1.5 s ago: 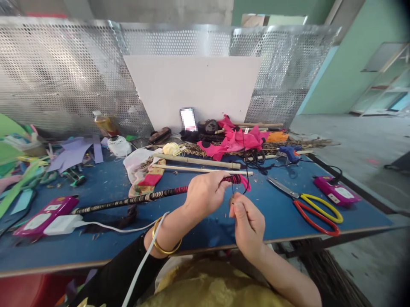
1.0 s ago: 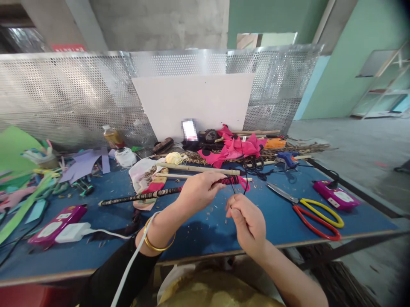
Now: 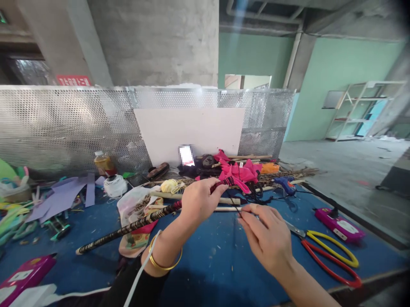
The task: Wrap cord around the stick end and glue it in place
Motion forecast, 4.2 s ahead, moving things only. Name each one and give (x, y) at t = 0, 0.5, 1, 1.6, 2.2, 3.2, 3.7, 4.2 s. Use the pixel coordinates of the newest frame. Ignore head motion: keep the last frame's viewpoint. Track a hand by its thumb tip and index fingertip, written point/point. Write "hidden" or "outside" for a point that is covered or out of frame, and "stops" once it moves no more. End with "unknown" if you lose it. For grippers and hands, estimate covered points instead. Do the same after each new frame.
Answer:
cord-wrapped stick with pink loop: (160, 213) (161, 211) (160, 213) (162, 214) (167, 218) (166, 218) (170, 219) (174, 216)
thin black cord: (235, 206) (229, 210) (241, 207) (235, 205) (238, 216) (243, 199) (241, 213) (252, 197)
left hand: (225, 185)/(221, 193) (224, 183)/(218, 185) (226, 184)/(220, 187) (227, 187)/(224, 191) (230, 188)/(234, 200) (232, 194)/(238, 199) (234, 198)/(240, 190) (233, 201)/(243, 196)
right hand: (244, 220)/(239, 216) (239, 224)/(230, 205) (249, 214)/(244, 212) (234, 211)/(233, 200) (237, 205)/(241, 214) (251, 206)/(246, 208) (246, 225)/(240, 230) (252, 220)/(241, 230)

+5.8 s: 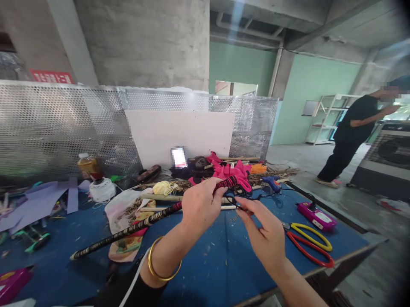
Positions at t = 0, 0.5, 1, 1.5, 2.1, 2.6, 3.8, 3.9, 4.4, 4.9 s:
cord-wrapped stick with pink loop: (161, 214) (159, 212) (158, 209) (161, 208) (162, 207) (165, 209) (167, 212) (167, 208) (161, 206) (151, 206)
thin black cord: (235, 202) (234, 196) (231, 203) (237, 210) (254, 207) (250, 193) (239, 189) (237, 188) (235, 207) (230, 198)
left hand: (222, 187)/(223, 184) (220, 183)/(219, 178) (218, 182)/(218, 178) (218, 183)/(218, 178) (218, 183)/(217, 180) (223, 190)/(227, 189) (225, 193)/(230, 186) (225, 192)/(230, 185) (218, 187)/(222, 180) (207, 180)/(211, 173)
right hand: (242, 212)/(236, 200) (250, 206)/(239, 200) (232, 238)/(229, 236) (250, 256)/(257, 268) (280, 209)/(272, 207) (242, 199)/(247, 167) (254, 189)/(247, 178) (241, 195)/(242, 176) (240, 227)/(230, 229) (234, 211)/(232, 213)

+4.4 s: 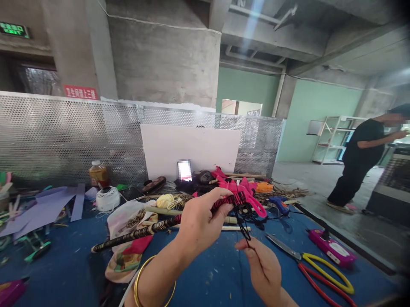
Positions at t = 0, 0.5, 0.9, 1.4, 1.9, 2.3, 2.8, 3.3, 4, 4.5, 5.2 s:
cord-wrapped stick with pink loop: (170, 222) (162, 221) (167, 224) (171, 223) (177, 232) (185, 236) (180, 241) (151, 242) (163, 243) (162, 239) (161, 238)
thin black cord: (244, 229) (236, 218) (231, 224) (233, 235) (240, 233) (247, 227) (251, 228) (254, 216) (250, 242) (242, 240) (237, 236)
left hand: (227, 206)/(231, 198) (218, 199)/(222, 192) (225, 205)/(229, 199) (230, 206)/(231, 201) (241, 223)/(243, 225) (248, 229)/(251, 234) (251, 239)/(252, 240) (234, 222)/(235, 221) (231, 208)/(228, 223) (238, 212)/(222, 228) (235, 225)/(234, 217)
right hand: (249, 253)/(238, 254) (242, 233)/(238, 235) (233, 230)/(227, 221) (270, 233)/(267, 260) (256, 201)/(265, 214) (253, 197)/(262, 209) (249, 189)/(259, 200) (272, 216)/(270, 231) (258, 256)/(254, 268) (263, 281)/(254, 292) (263, 239)/(257, 263)

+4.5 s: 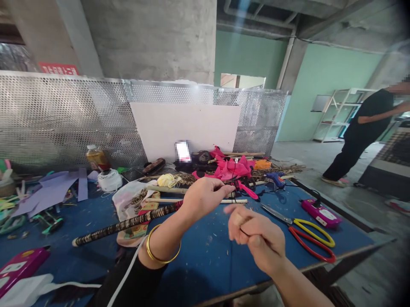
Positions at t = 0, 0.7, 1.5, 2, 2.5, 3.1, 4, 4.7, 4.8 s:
cord-wrapped stick with pink loop: (160, 211) (159, 211) (174, 217) (171, 215) (167, 217) (159, 215) (151, 209) (149, 211) (149, 212)
thin black cord: (236, 208) (232, 206) (233, 197) (232, 200) (245, 213) (233, 214) (244, 199) (231, 202) (237, 197)
left hand: (233, 185)/(218, 200) (230, 197)/(230, 190) (238, 214)/(238, 214) (236, 205)/(234, 214) (233, 197)/(233, 207) (230, 194)/(226, 202) (216, 172)/(215, 167) stops
right hand: (253, 241)/(244, 249) (256, 207)/(249, 227) (232, 174)/(234, 186) (236, 186)/(234, 197) (252, 228)/(251, 236) (237, 227)/(240, 231) (245, 195)/(243, 196) (247, 223)/(228, 214) (253, 216)/(235, 208)

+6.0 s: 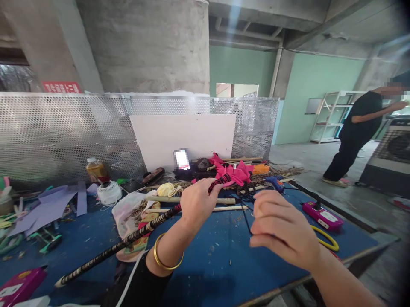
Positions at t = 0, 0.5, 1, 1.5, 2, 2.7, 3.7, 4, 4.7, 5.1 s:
cord-wrapped stick with pink loop: (157, 222) (167, 217) (185, 214) (183, 210) (192, 216) (186, 218) (159, 217) (158, 214) (171, 224) (171, 226)
thin black cord: (246, 217) (254, 214) (280, 212) (266, 210) (257, 215) (262, 217) (234, 194) (226, 217) (234, 217) (238, 202)
left hand: (219, 185)/(217, 182) (229, 189)/(226, 183) (245, 190)/(242, 184) (249, 202)/(249, 197) (247, 204)/(249, 189) (244, 200)/(249, 190) (223, 177)/(225, 169) (217, 170)/(218, 165) (238, 188)/(236, 190) (237, 189)/(233, 187)
right hand: (248, 240)/(250, 239) (261, 230)/(274, 237) (281, 211)/(281, 187) (257, 221)/(257, 183) (248, 231)/(246, 188) (263, 226)/(249, 192) (241, 208)/(231, 206) (236, 248)/(237, 262) (233, 198)/(230, 198) (239, 197)/(238, 198)

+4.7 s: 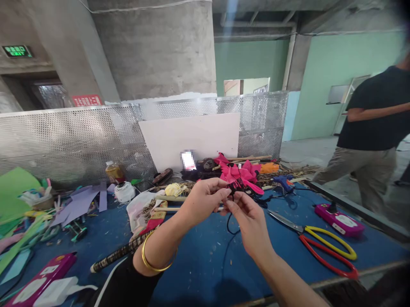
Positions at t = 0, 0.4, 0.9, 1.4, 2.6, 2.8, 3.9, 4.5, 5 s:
cord-wrapped stick with pink loop: (168, 222) (169, 223) (170, 223) (174, 219) (172, 257) (170, 253) (157, 232) (166, 237) (161, 248)
thin black cord: (229, 217) (235, 203) (234, 203) (240, 230) (235, 248) (234, 240) (220, 221) (227, 247) (232, 239)
left hand: (233, 190)/(233, 191) (233, 191)/(230, 188) (232, 193)/(233, 191) (232, 200)/(229, 196) (236, 257)/(231, 274) (233, 253)/(233, 266) (219, 211)/(224, 215) (223, 230)/(229, 229) (224, 241)/(223, 244)
right hand: (228, 199)/(228, 199) (236, 198)/(236, 199) (233, 203)/(235, 201) (238, 205)/(241, 218) (221, 207)/(231, 221) (221, 215)/(229, 232) (235, 219)/(233, 240) (224, 218)/(228, 224) (220, 210)/(231, 226)

